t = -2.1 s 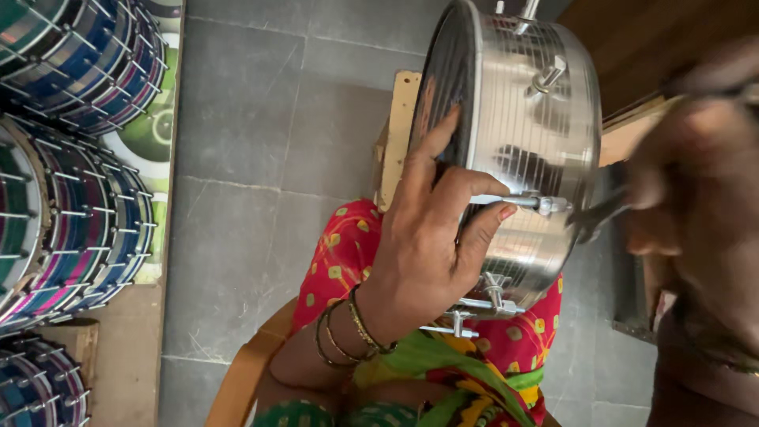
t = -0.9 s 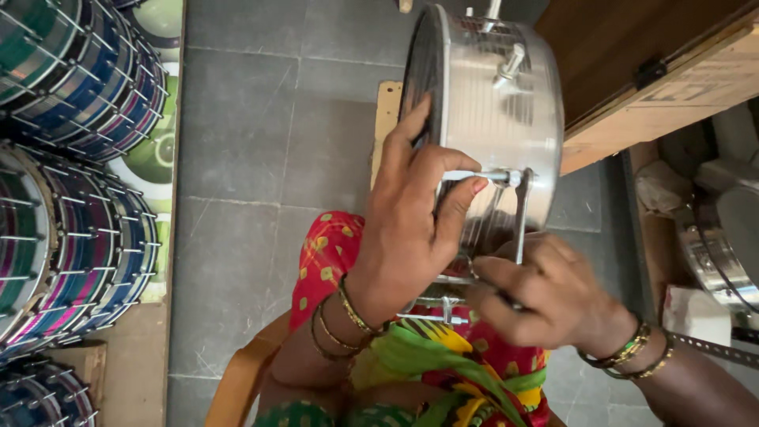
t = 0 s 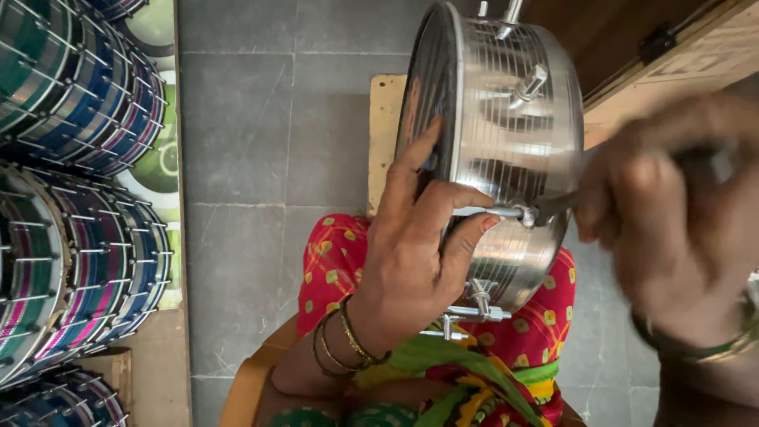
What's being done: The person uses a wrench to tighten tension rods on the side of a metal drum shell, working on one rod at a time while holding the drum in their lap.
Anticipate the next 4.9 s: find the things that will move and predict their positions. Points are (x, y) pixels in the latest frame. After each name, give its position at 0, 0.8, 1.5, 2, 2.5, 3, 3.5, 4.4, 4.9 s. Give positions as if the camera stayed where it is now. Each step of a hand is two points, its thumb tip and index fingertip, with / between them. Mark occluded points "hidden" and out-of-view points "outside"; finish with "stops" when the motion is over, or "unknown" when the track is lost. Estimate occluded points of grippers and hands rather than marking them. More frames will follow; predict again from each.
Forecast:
steel drum: (492, 154) (486, 158) (485, 161) (494, 152) (500, 163) (500, 161) (510, 166) (471, 162) (475, 158)
open-ended wrench: (605, 187) (575, 271) (583, 168) (658, 232) (613, 186) (654, 228) (600, 232) hidden hidden
hooked metal tension rod: (489, 212) (482, 202) (491, 223) (492, 195) (496, 223) (499, 206) (501, 213) (446, 185) (465, 202)
small metal nut: (536, 217) (530, 201) (538, 231) (536, 198) (542, 233) (540, 209) (551, 223) (485, 178) (513, 199)
left hand: (487, 216)/(473, 201) (480, 205)/(466, 191) (492, 231)/(480, 208) (485, 201)/(475, 183) (498, 231)/(486, 209) (491, 208)/(479, 195) (495, 217)/(486, 197) (442, 190)/(429, 179) (462, 208)/(448, 186)
right hand: (632, 167)/(640, 141) (565, 332)/(567, 315) (612, 104)/(600, 95) (589, 280)/(594, 248) (621, 159)/(616, 143) (624, 270)/(655, 241) (601, 242)/(614, 210) (522, 148)/(523, 128) (596, 164)/(597, 144)

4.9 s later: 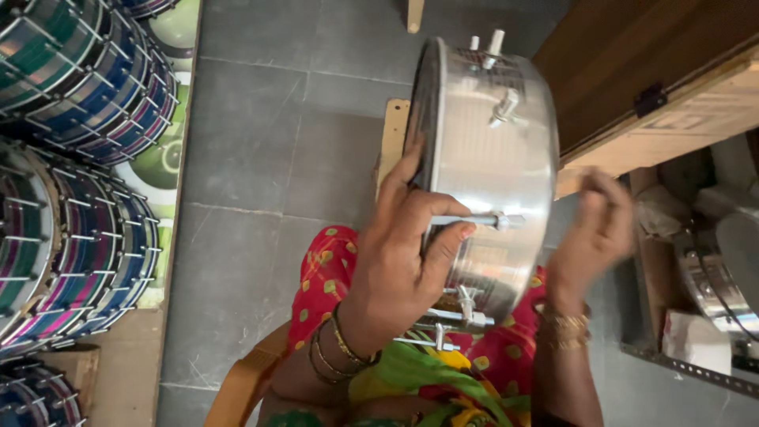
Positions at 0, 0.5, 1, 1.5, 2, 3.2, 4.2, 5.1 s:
steel drum: (484, 180) (494, 180) (502, 187) (502, 180) (500, 186) (506, 192) (528, 200) (506, 197)
hooked metal tension rod: (472, 219) (483, 230) (491, 225) (490, 223) (493, 218) (490, 208) (514, 210) (544, 216)
small metal nut: (515, 221) (528, 238) (539, 228) (532, 231) (544, 222) (536, 227) (551, 232) hidden
left hand: (469, 224)/(457, 204) (480, 238)/(469, 217) (486, 230)/(475, 212) (486, 227)/(476, 208) (484, 223)/(473, 204) (492, 230)/(429, 176) (487, 216)/(466, 186) (462, 196)/(452, 172)
right hand: (586, 199)/(587, 181) (529, 238)/(533, 229) (545, 240)/(548, 220) (536, 233)/(537, 218) (549, 235)/(557, 204) (527, 232)/(543, 227) (534, 236)/(552, 221) (574, 230)/(588, 223)

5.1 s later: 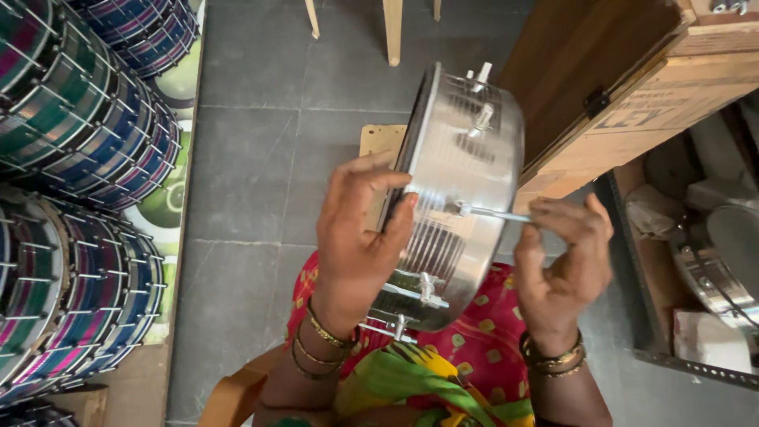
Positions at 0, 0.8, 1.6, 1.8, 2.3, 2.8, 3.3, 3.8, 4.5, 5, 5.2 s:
steel drum: (451, 196) (416, 189) (402, 188) stops
hooked metal tension rod: (496, 213) (487, 182) (458, 144) (454, 136) (461, 145) (455, 152) (462, 145) (457, 154) (417, 174) (416, 167) (411, 165)
small metal nut: hidden (531, 178) (492, 121) (488, 104) (502, 120) (496, 136) (506, 125) (503, 140) (464, 172) (461, 159) (454, 159)
left hand: (414, 198)/(402, 177) (389, 212)/(419, 179) (373, 200)/(393, 156) (371, 205)/(391, 159) (370, 205)/(390, 159) (369, 206)/(394, 165) (373, 202)/(394, 163) (370, 204)/(393, 163) (373, 182)/(378, 160) (377, 180)/(376, 164) (370, 175)/(370, 163)
right hand: (524, 224)/(533, 216) (525, 186)/(540, 177) (497, 124)/(516, 100) (493, 105)/(515, 83) (492, 128)/(511, 112) (483, 143)/(508, 129) (494, 133)/(510, 119) (492, 148)/(505, 130) (459, 176)/(464, 161) (458, 165)/(459, 149) (461, 164)/(458, 151)

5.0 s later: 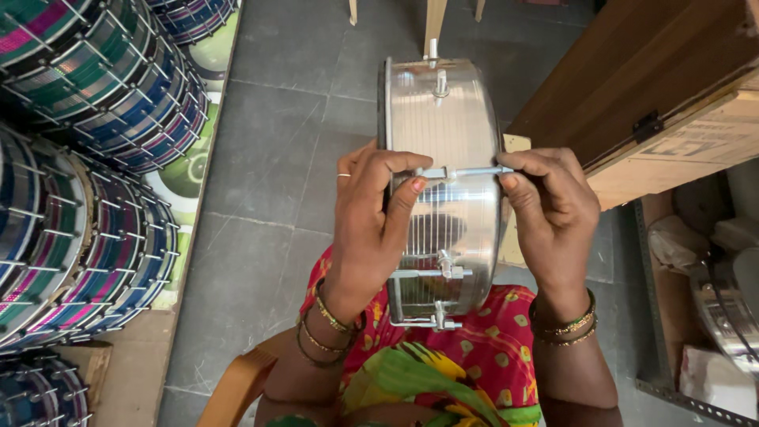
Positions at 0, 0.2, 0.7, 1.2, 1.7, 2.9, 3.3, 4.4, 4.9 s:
steel drum: (441, 190) (440, 191) (441, 189) (444, 191) (445, 191) (476, 204) (480, 206) stops
hooked metal tension rod: (460, 172) (455, 170) (456, 165) (454, 166) (460, 169) (474, 257) (468, 262) (430, 281) (414, 286)
small metal nut: (505, 170) (500, 169) (499, 165) (496, 174) (505, 171) (528, 283) hidden hidden hidden
left hand: (421, 180)/(421, 164) (414, 175)/(415, 162) (413, 169)/(416, 155) (415, 167)/(419, 152) (422, 168)/(423, 157) (446, 266)/(440, 249) (454, 272)/(450, 255) (481, 340)/(433, 210) (468, 297)/(426, 208)
right hand: (502, 175)/(505, 159) (506, 174)/(505, 162) (503, 170)/(501, 156) (497, 178)/(499, 161) (507, 178)/(508, 156) (529, 280)/(542, 273) (514, 274)/(519, 270) (455, 292)/(450, 271) (435, 306)/(419, 287)

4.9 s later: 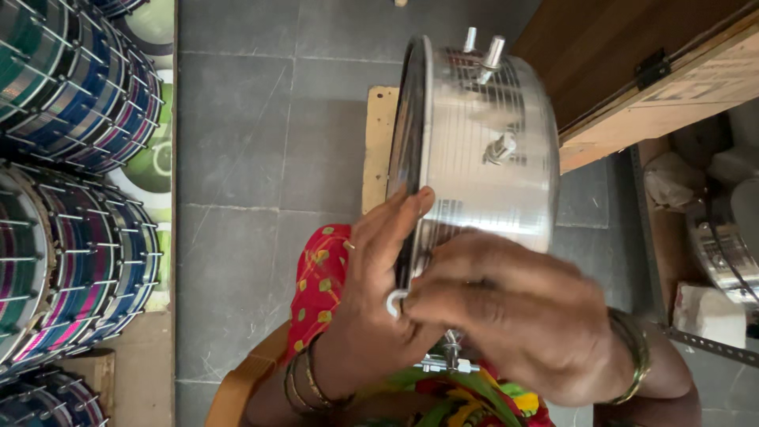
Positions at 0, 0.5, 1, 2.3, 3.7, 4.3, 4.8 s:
steel drum: (472, 190) (481, 189) (483, 186) (480, 195) (467, 185) (424, 174) (435, 169)
hooked metal tension rod: (401, 299) (377, 331) hidden hidden hidden hidden hidden
left hand: (467, 289)/(409, 196) (459, 307)/(400, 187) (446, 257)/(478, 220) (445, 197)/(483, 184) (448, 271)/(410, 167) (463, 60)/(425, 48) (441, 42)/(416, 7)
right hand: (428, 320)/(408, 302) (412, 356)/(397, 322) unknown

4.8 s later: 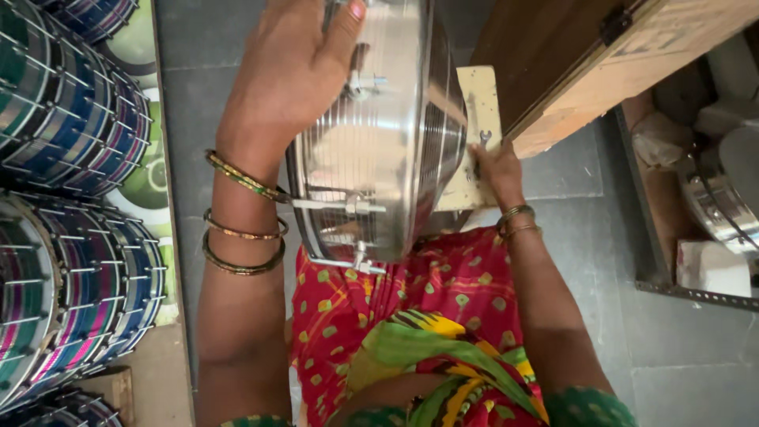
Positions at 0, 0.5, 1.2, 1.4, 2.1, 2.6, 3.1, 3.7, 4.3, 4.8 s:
steel drum: (377, 128) (397, 141) (389, 187) (395, 185) (391, 186) (390, 187) (392, 182) (387, 176) (397, 172) (392, 177)
open-ended wrench: (482, 152) (505, 153) (596, 102) (580, 121) (557, 43) (552, 49) (497, 78) (560, 89) (525, 66) (561, 65)
left hand: (355, 10)/outside (366, 37)/outside (372, 113)/(354, 75) (389, 115)/(365, 92) (414, 135)/(398, 109) (413, 133)/(399, 105) (413, 113)/(396, 102) (378, 87)/(355, 72) (410, 85)/(385, 69) (392, 88)/(363, 67)
right hand: (468, 130)/(494, 128) (498, 131)/(506, 134) (630, 79)/(627, 86) (625, 88)/(624, 85) (624, 14)/(581, 58) (610, 14)/(572, 48) (520, 38)/(548, 15) (582, 95)/(561, 90) (540, 69)/(527, 26) (579, 74)/outside

